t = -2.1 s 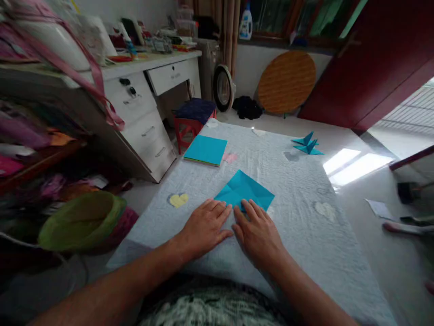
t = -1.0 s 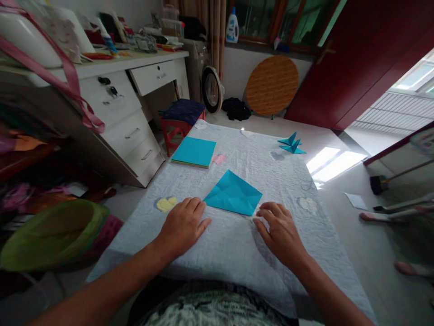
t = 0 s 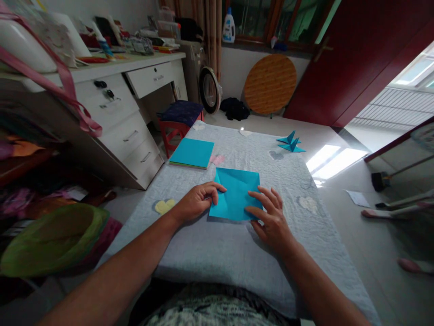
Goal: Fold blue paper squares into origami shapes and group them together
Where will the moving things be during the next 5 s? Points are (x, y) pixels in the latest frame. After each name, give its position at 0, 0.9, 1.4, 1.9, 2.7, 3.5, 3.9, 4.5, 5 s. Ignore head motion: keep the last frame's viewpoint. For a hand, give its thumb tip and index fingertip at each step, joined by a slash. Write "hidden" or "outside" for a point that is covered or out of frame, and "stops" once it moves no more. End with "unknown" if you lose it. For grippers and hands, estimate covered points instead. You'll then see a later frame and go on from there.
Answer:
left hand: (212, 203)/(215, 207) (208, 210)/(213, 212) (207, 211)/(206, 212) (208, 208)/(206, 210) (206, 207)/(205, 209) (220, 227)/(230, 220) (228, 246)/(231, 223) (228, 243)/(231, 220) (232, 245)/(231, 216)
right hand: (253, 216)/(245, 212) (237, 226)/(233, 228) (241, 215)/(241, 215) (238, 211)/(238, 215) (239, 210)/(245, 217) (241, 209)/(244, 214) (240, 208)/(244, 215) (241, 207)/(244, 214) (244, 206)/(246, 210)

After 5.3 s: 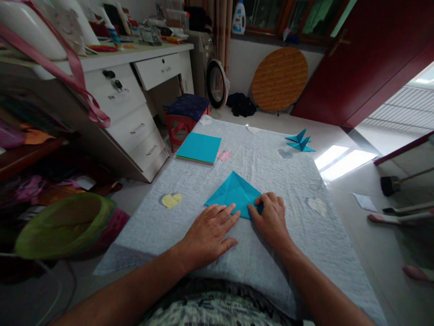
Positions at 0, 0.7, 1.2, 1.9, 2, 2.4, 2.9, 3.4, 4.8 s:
left hand: (237, 243)/(240, 215) (221, 219)/(226, 207) (209, 202)/(208, 205) (200, 207)/(210, 201) (208, 220)/(215, 207) (208, 226)/(210, 206) (210, 224)/(211, 206) (213, 229)/(214, 210) (226, 213)/(235, 215)
right hand: (251, 204)/(255, 206) (233, 225)/(229, 216) (222, 234)/(219, 212) (213, 237)/(212, 208) (213, 236)/(213, 209) (213, 236)/(212, 208) (212, 237)/(212, 208) (226, 246)/(227, 215) (247, 221)/(247, 214)

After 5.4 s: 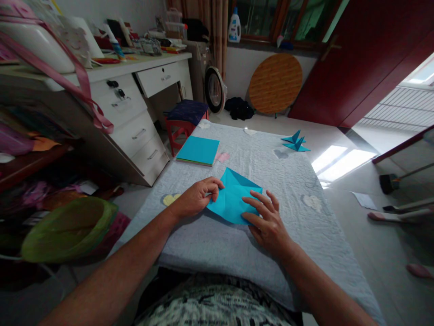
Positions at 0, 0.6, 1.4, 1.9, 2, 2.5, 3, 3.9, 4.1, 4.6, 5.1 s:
left hand: (209, 198)/(214, 202) (219, 218)/(219, 219) (214, 204)/(214, 206) (231, 240)/(236, 216) (231, 242)/(234, 215) (228, 244)/(227, 215) (227, 246)/(225, 215) (228, 243)/(227, 212) (231, 239)/(230, 211) (235, 239)/(232, 211) (235, 237)/(234, 211)
right hand: (249, 218)/(242, 219) (236, 225)/(231, 219) (245, 207)/(244, 203) (245, 207)/(245, 197) (246, 207)/(246, 197) (246, 206)/(246, 198) (246, 205)/(247, 197) (248, 205)/(251, 194) (249, 205)/(253, 192) stops

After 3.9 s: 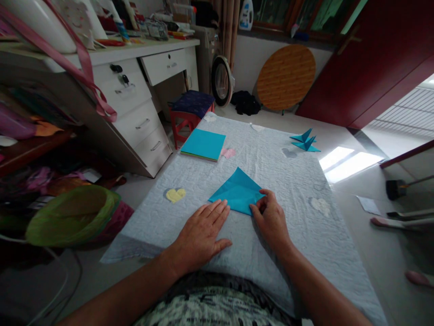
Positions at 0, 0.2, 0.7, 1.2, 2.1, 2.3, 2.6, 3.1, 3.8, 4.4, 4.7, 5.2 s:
left hand: (232, 242)/(231, 210) (235, 238)/(234, 210) (239, 238)/(236, 210) (239, 237)/(238, 209) (218, 207)/(221, 200) (212, 199)/(212, 201) (211, 199)/(210, 200) (204, 197)/(203, 199) (209, 219)/(212, 203) (218, 224)/(222, 207) (213, 223)/(214, 207) (205, 218)/(207, 206)
right hand: (254, 205)/(257, 194) (254, 204)/(259, 191) (255, 204)/(259, 190) (255, 204)/(259, 190) (233, 225)/(231, 213) (230, 228)/(228, 211) (222, 229)/(220, 206) (215, 231)/(214, 204) (216, 235)/(217, 205) (225, 236)/(227, 209) (245, 240)/(245, 214) (262, 230)/(261, 228)

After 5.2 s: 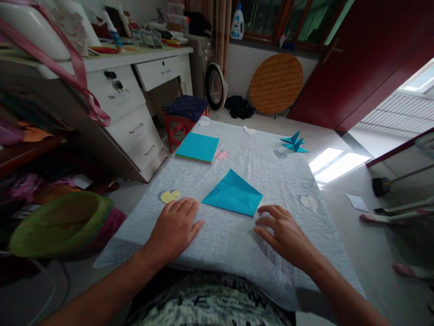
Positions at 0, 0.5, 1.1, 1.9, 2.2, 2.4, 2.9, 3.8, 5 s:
left hand: (200, 219)/(201, 207) (228, 213)/(240, 203) (205, 199)/(214, 202) (211, 216)/(214, 213) (211, 210)/(214, 211) (212, 207)/(213, 209) (210, 203)/(212, 201) (218, 209)/(217, 208) (219, 204)/(211, 203)
right hand: (254, 227)/(253, 226) (244, 212)/(243, 213) (247, 219)/(237, 211) (237, 223)/(229, 220) (240, 213)/(240, 219) (242, 211)/(244, 214) (241, 210)/(239, 200) (241, 209)/(240, 198) (246, 207)/(245, 197)

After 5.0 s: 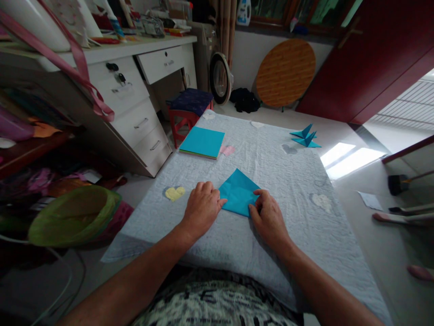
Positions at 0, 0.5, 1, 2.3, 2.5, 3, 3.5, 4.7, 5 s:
left hand: (224, 201)/(217, 200) (224, 200)/(218, 199) (235, 221)/(237, 213) (241, 234)/(243, 210) (241, 235)/(242, 210) (241, 235)/(242, 211) (241, 233)/(243, 211) (212, 201)/(211, 202) (210, 201)/(208, 201)
right hand: (253, 205)/(252, 195) (253, 205)/(252, 201) (253, 205)/(255, 197) (257, 206)/(258, 196) (256, 206)/(258, 196) (255, 206)/(257, 196) (256, 206)/(257, 197) (223, 227)/(217, 209) (221, 230)/(215, 207)

